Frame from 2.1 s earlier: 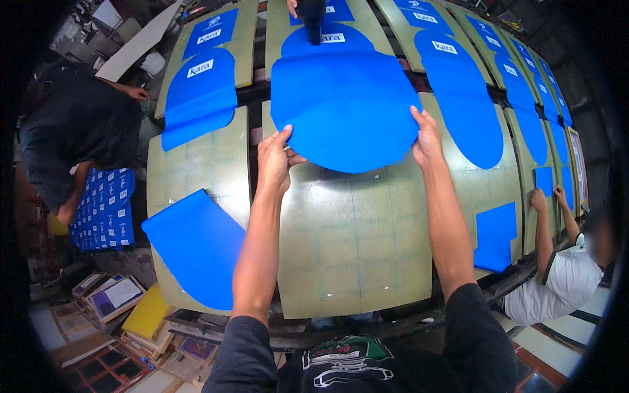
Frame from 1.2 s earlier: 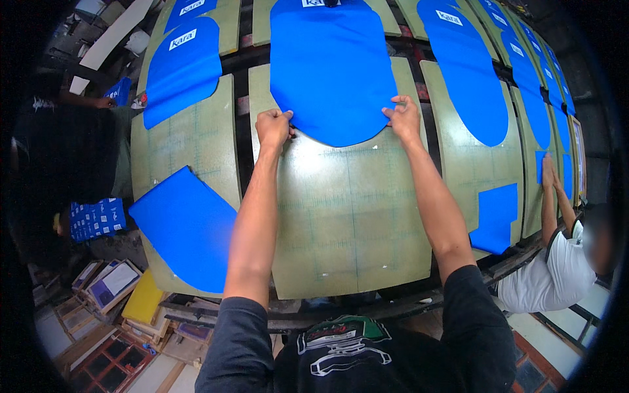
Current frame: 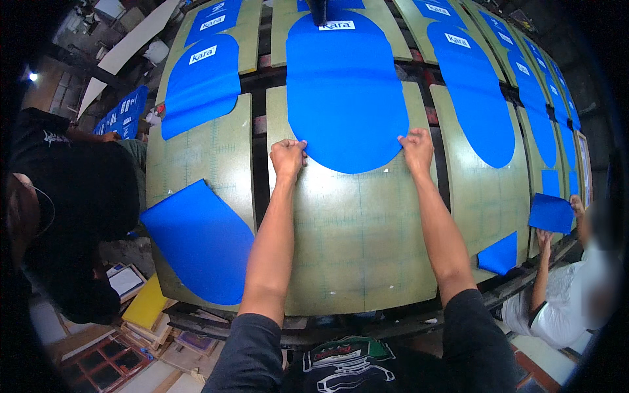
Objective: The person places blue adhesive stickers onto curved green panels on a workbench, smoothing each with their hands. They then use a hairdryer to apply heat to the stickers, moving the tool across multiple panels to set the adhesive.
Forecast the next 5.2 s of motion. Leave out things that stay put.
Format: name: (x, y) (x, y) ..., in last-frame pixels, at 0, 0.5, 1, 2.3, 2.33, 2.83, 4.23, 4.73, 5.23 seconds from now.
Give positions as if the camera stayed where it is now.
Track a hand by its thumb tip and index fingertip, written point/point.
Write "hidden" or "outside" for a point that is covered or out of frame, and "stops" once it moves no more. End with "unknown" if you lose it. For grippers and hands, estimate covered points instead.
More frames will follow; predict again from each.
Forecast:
rounded blue sheet: (347, 120) (348, 122) (348, 124) (333, 121) stops
rounded blue sheet: (199, 241) (199, 241) (199, 241) (199, 241) (199, 241) (199, 241) (214, 211) (364, 381) outside
rounded blue sheet: hidden hidden hidden hidden hidden hidden (222, 248) (199, 206) (322, 222)
left hand: (303, 142)/(302, 148) (304, 142)/(303, 145) (304, 140)/(301, 144) (332, 104)/(311, 82) (350, 122)/(333, 95) (306, 312)/(292, 289) (202, 261)/(202, 254) (241, 191)/(260, 186) (282, 229)/(287, 228)
right hand: (398, 137)/(410, 131) (399, 137)/(411, 131) (397, 135)/(411, 129) (393, 98)/(405, 80) (387, 97)/(399, 78) (366, 143)/(375, 120) (359, 195)/(359, 190) (509, 331)/(521, 323) outside

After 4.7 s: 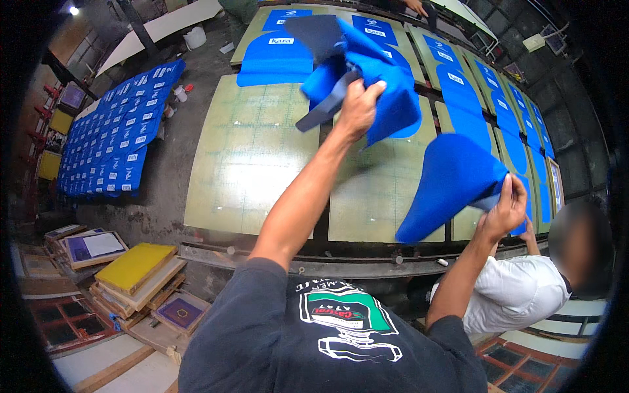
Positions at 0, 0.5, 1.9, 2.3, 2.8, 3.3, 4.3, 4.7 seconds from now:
rounded blue sheet: (452, 182) (369, 197) (236, 158) (218, 164) (260, 82) (262, 80) (269, 97) (267, 101)
rounded blue sheet: (359, 84) (376, 158) stops
left hand: (377, 88)/(380, 93) (333, 171)/(334, 174) (240, 195)/(244, 189) (201, 210)/(206, 198) (226, 40)/(232, 43) (232, 93)/(237, 96) (242, 111)/(240, 115) (240, 116)/(237, 120)
right hand: (508, 178)/(513, 175) (458, 162)/(471, 154) (314, 207)/(314, 207) (292, 179)/(285, 178) (308, 37)/(306, 41) (311, 86)/(309, 88) (309, 113)/(317, 111) (308, 119)/(316, 116)

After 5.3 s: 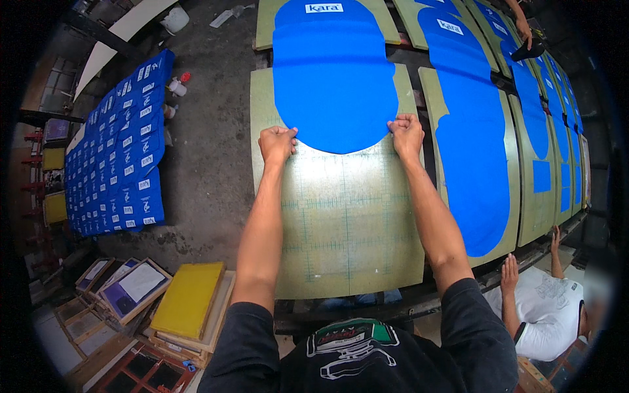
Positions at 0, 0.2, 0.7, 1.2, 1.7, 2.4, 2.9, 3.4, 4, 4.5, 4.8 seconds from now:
rounded blue sheet: (336, 106) (336, 107) (335, 134) stops
rounded blue sheet: (476, 184) (476, 184) (476, 184) (476, 184) (476, 184) (473, 184) (254, 243) (164, 252) (305, 35) (340, 81) (340, 81)
rectangular blue sheet: hidden hidden hidden hidden hidden hidden (481, 231) (481, 231) (481, 231) (471, 216) (488, 244)
rectangular blue sheet: hidden hidden hidden hidden hidden hidden hidden hidden hidden (457, 210) (471, 229)
left hand: (295, 129)/(292, 136) (296, 128)/(292, 136) (311, 95)/(301, 89) (316, 81)/(301, 61) (358, 176)/(344, 140) (387, 190)/(365, 167) (269, 277)/(293, 270) (152, 233)/(161, 214) (239, 26)/(259, 20) (355, 181)/(361, 180) (396, 257)/(398, 261)
right hand: (389, 123)/(398, 118) (389, 123)/(398, 119) (305, 135)/(309, 107) (312, 146)/(313, 120) (461, 210)/(473, 210) (477, 208)/(476, 209) (244, 344)/(247, 333) (232, 271)/(235, 261) (467, 248)/(474, 246) (488, 219)/(493, 219) (478, 234)/(476, 234)

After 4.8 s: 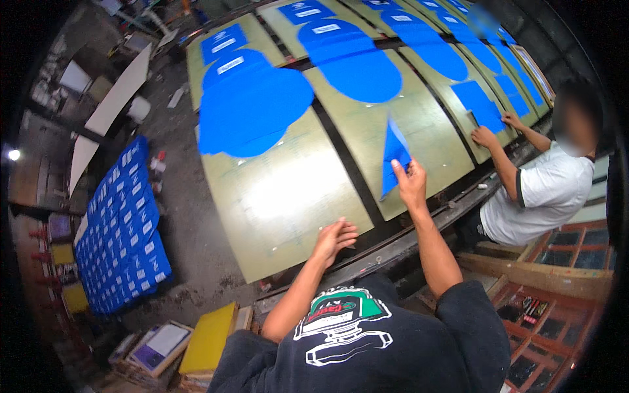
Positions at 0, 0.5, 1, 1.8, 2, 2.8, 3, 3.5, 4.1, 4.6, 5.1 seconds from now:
rectangular blue sheet: (395, 157) (293, 208) (290, 222) (285, 214) (307, 214) (402, 173) (414, 164) (402, 95) (394, 106) (383, 121) (391, 123)
rectangular blue sheet: (393, 162) (303, 208) (295, 223) (293, 225) (309, 220) (402, 196) (404, 198) (414, 189) stops
left hand: (339, 217)/(349, 223) (278, 229)/(281, 222) (271, 236)/(270, 234) (248, 231)/(247, 231) (263, 227)/(263, 228) (355, 182)/(354, 184) (373, 190)/(370, 196) (361, 126)/(366, 128) (378, 125)/(387, 129) (368, 143)/(369, 147) (367, 149)/(363, 154)
right hand: (395, 160)/(397, 163) (332, 189)/(337, 179) (332, 212)/(335, 209) (359, 207)/(359, 208) (361, 198)/(360, 198) (425, 161)/(427, 160) (430, 155)/(430, 157) (418, 80)/(409, 79) (409, 94)/(404, 97) (412, 121)/(412, 116) (423, 131)/(423, 127)

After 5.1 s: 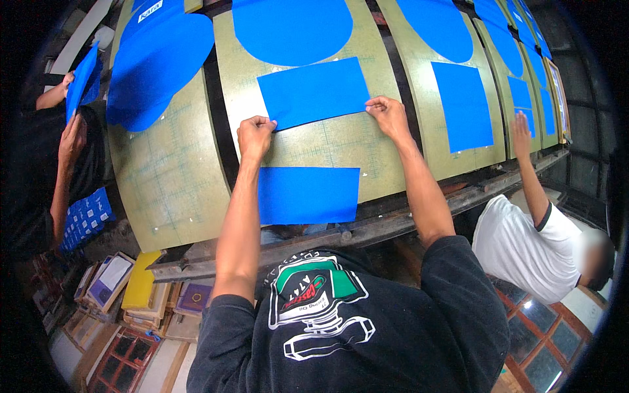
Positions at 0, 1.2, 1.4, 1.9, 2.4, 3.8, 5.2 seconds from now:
rectangular blue sheet: (308, 195) (308, 195) (308, 195) (308, 195) (309, 194) (326, 148) (329, 149)
left hand: (273, 122)/(269, 126) (277, 123)/(274, 125) (277, 123)/(273, 124) (276, 153)/(257, 146) (287, 190)/(254, 173) (285, 166)/(282, 171) (287, 174)/(280, 177)
right hand: (368, 110)/(369, 105) (372, 107)/(377, 100) (370, 108)/(377, 99) (283, 116)/(287, 93) (351, 98)/(368, 73) (373, 157)/(377, 150) (377, 160)/(383, 149)

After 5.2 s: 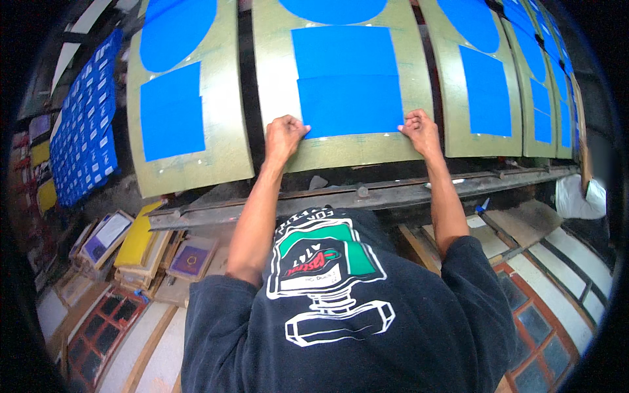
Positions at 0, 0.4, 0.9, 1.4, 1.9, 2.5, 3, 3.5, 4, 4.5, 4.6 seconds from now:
rectangular blue sheet: (173, 130) (173, 130) (173, 130) (173, 130) (183, 162) stops
rectangular blue sheet: (171, 85) (171, 85) (171, 85) (171, 85) (171, 85) (175, 96) (175, 73) (178, 92) stops
left hand: (305, 129)/(297, 131) (306, 128)/(297, 130) (253, 147)/(249, 151) (157, 125)/(143, 125) (172, 156)/(167, 153) (174, 109)/(163, 112) (159, 96)/(160, 101) (162, 116)/(162, 119) stops
right hand: (396, 128)/(403, 119) (398, 127)/(404, 117) (346, 87)/(368, 65) (218, 114)/(231, 88) (219, 148)/(230, 137) (207, 102)/(218, 93) (218, 64)/(225, 60) (228, 92)/(231, 88) (231, 92)/(234, 86) (234, 91)/(243, 75) (233, 92)/(240, 76)

